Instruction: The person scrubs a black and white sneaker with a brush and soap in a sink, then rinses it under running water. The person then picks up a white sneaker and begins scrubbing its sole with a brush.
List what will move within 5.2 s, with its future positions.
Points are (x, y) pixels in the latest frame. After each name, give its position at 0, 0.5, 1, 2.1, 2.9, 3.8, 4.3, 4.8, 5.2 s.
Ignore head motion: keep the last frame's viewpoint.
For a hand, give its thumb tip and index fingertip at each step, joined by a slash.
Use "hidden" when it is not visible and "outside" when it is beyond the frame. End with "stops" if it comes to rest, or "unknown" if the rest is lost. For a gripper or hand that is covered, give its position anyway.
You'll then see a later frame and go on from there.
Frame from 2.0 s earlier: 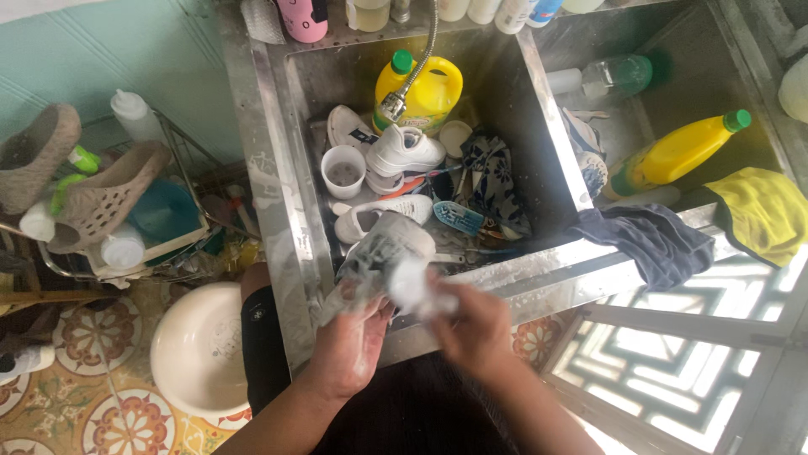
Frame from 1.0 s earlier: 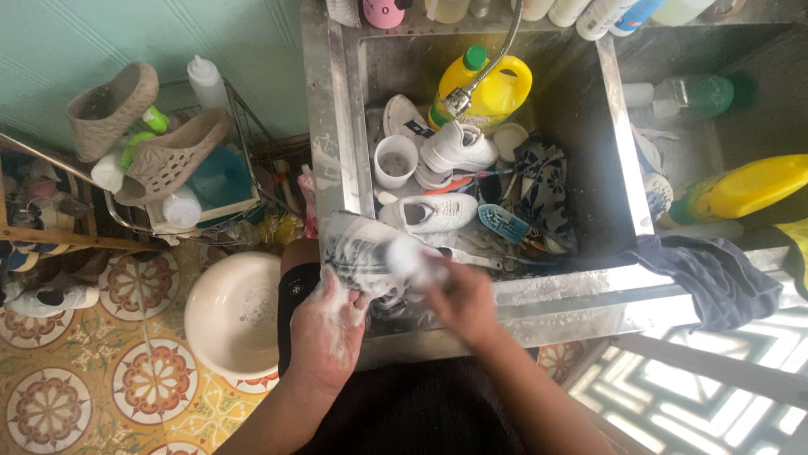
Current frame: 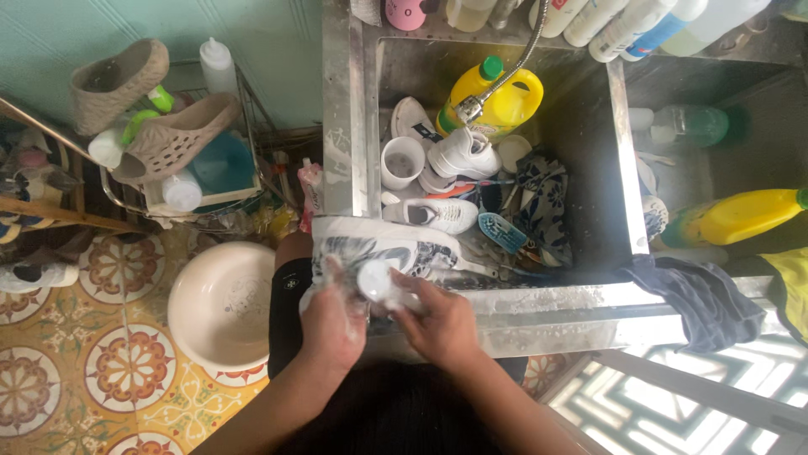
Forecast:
black and white sneaker: (383, 250) (382, 256) (386, 260) (416, 268) (431, 267) (443, 252) (435, 266) (408, 221) (381, 189)
white scrub brush: (381, 283) (441, 251) (360, 294) (465, 261) (446, 314) (487, 272) (485, 266) (465, 226) (472, 244)
left hand: (326, 261)/(355, 258) (328, 265)/(351, 265) (332, 275)/(349, 265) (415, 297)/(415, 279) (430, 313)/(433, 273) (436, 313)/(431, 295) (426, 241)/(436, 230) (410, 274)/(400, 231) (385, 234)/(380, 203)
right hand: (410, 294)/(417, 264) (425, 289)/(431, 267) (397, 304)/(400, 272) (460, 299)/(472, 270) (472, 329)/(482, 297) (451, 325)/(473, 274) (460, 321)/(463, 277) (449, 274)/(450, 242) (420, 263)/(424, 256)

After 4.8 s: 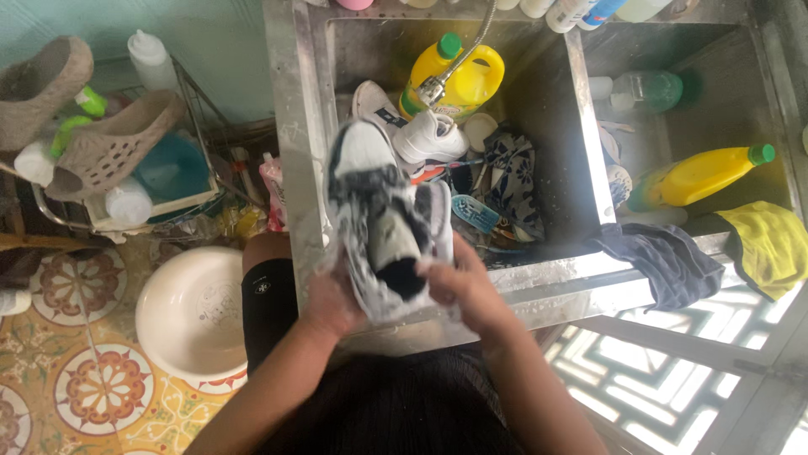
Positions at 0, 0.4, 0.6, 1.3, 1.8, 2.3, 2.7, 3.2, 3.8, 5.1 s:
black and white sneaker: (376, 217) (345, 186) (352, 188) (418, 199) (435, 212) (418, 192) (422, 190) (438, 219) (439, 218) (447, 219)
white scrub brush: (436, 217) (444, 235) (447, 242) (461, 271) (453, 257) (433, 282) (434, 279) (476, 270) (455, 288) (462, 289)
left hand: (384, 273)/(369, 229) (353, 233)/(346, 201) (353, 228)/(349, 193) (390, 202)/(419, 209) (404, 211)/(428, 216) (395, 215)/(416, 216) (411, 230)/(420, 214) (420, 223)/(423, 224) (417, 224)/(422, 224) (422, 234)/(426, 227)
right hand: (423, 269)/(421, 234) (392, 255)/(396, 247) (386, 259)/(390, 251) (484, 307)/(485, 279) (445, 266)/(451, 251) (429, 277)/(436, 268) (435, 285)/(440, 276) (464, 282)/(466, 282) (458, 297)/(456, 282) (470, 306)/(458, 287)

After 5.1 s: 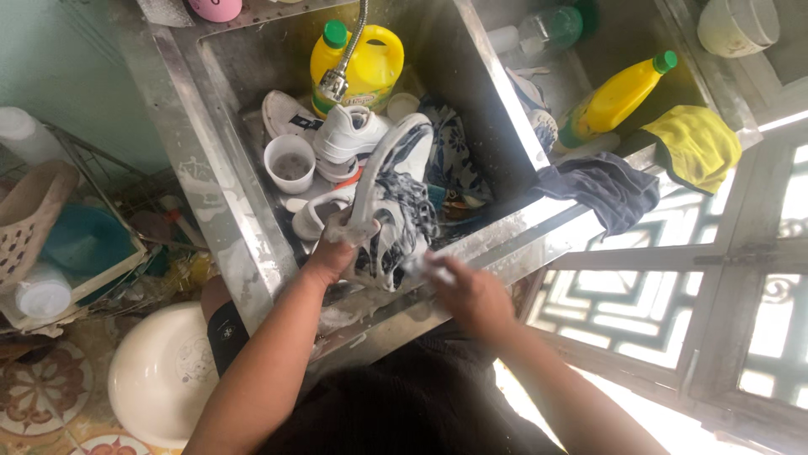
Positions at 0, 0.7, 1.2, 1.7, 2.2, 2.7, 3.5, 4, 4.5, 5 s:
black and white sneaker: (394, 202) (391, 198) (379, 188) (375, 183) (385, 196) (391, 191) (380, 188) (383, 198) stops
white scrub brush: (427, 265) (407, 276) (416, 246) (408, 264) hidden hidden (400, 265) (411, 270) (425, 261) (417, 289)
left hand: (373, 224)/(376, 216) (362, 219)/(369, 213) (339, 202)/(371, 201) (356, 207)/(366, 201) (361, 221)/(367, 214) (363, 210)/(367, 205) (361, 211)/(364, 201) (369, 218)/(371, 209) (365, 223)/(370, 212) (366, 232)/(369, 218)
right hand: (438, 280)/(422, 265) (404, 280)/(409, 273) (399, 254)/(413, 262) (401, 263)/(398, 257) (401, 254)/(398, 258) (411, 251)/(410, 254) (409, 266)/(399, 259) (418, 270)/(423, 268) (430, 272)/(424, 260) (424, 283)/(409, 284)

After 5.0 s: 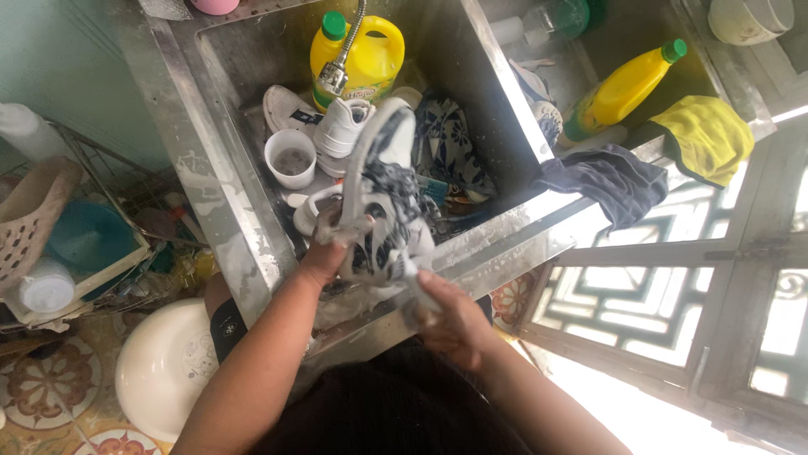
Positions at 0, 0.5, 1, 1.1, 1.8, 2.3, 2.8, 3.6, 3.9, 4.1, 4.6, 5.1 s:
black and white sneaker: (383, 195) (299, 159) (323, 181) (324, 178) (316, 157) (318, 168) (372, 180) (414, 187) (409, 165) (417, 153) (423, 134) (411, 136)
white scrub brush: (417, 288) (364, 265) hidden hidden hidden hidden hidden (333, 228) stops
flexible metal faucet hose with spray head: (348, 43) (348, 43) (348, 43) (348, 43) (348, 43) (370, 48) (421, 38) (423, 41) (428, 33) (437, 26) (438, 19) (425, 27)
left hand: (366, 230)/(370, 216) (269, 196)/(293, 181) (297, 192)/(318, 185) (296, 188)/(316, 182) (297, 170)/(316, 166) (293, 177)/(313, 167) (365, 187)/(361, 174) (413, 193)/(405, 177) (421, 185)/(387, 142) (422, 187)/(389, 140) (421, 181)/(380, 126) (418, 172)/(381, 134)
right hand: (424, 282)/(409, 283) (390, 271)/(391, 250) (391, 149)/(381, 145) (399, 60)/(398, 57) outside (365, 72)/(368, 66) (407, 74)/(398, 76) (413, 76)/(401, 77) (421, 71)/(412, 76) (434, 61)/(427, 71) (436, 53)/(423, 65) (422, 69)/(407, 74)

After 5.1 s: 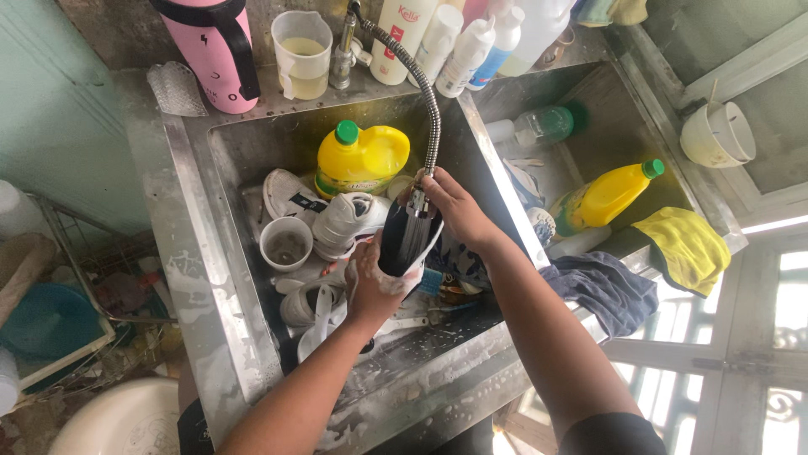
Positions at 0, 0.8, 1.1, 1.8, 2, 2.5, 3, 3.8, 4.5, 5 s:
black and white sneaker: (410, 234) (416, 247) (418, 251) (417, 245) (408, 233) (394, 224) (399, 232) (413, 253) (402, 241) (365, 206)
left hand: (415, 269)/(380, 230) (413, 242)/(415, 248) (411, 246)/(414, 249) (398, 243)/(411, 247) (384, 233)/(401, 234) (371, 228)/(392, 227) (371, 231)/(395, 233) (386, 237)/(415, 244) (368, 230)/(400, 233) (337, 218)/(355, 236)

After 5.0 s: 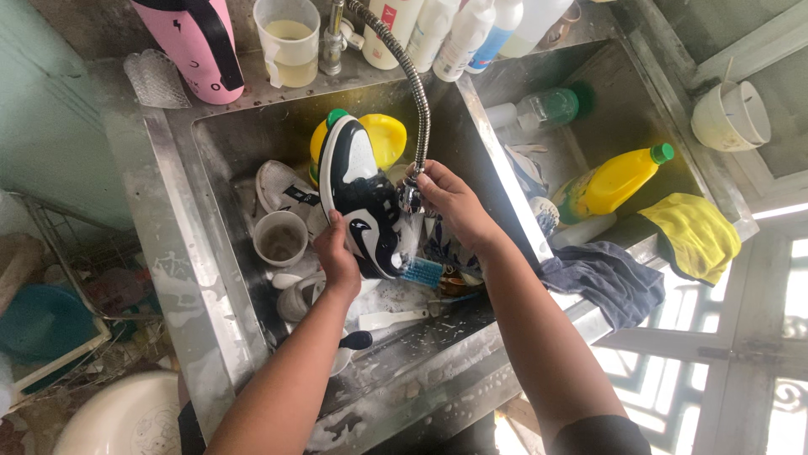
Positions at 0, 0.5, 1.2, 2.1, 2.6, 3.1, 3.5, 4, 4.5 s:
black and white sneaker: (361, 197) (351, 178) (394, 243) (414, 252) (415, 256) (415, 247) (416, 252) (414, 253) (408, 247)
flexible metal faucet hose with spray head: (422, 142) (425, 142) (427, 142) (434, 134) (433, 131) (436, 125) (432, 131) stops
left hand: (332, 211)/(352, 228) (353, 216)/(319, 182) (356, 229)/(386, 229) (392, 264)/(393, 238) (399, 257)/(401, 233) (399, 254)/(393, 254) (438, 282)/(414, 264) (431, 252)/(410, 266) (440, 271)/(405, 276)
right hand: (421, 176)/(406, 173) (424, 172)/(409, 169) (410, 184)/(409, 172) (417, 175)/(411, 166) (418, 171)/(413, 159) (419, 174)/(417, 159) (415, 176)/(413, 156) (413, 181)/(416, 161) (412, 181)/(417, 167)

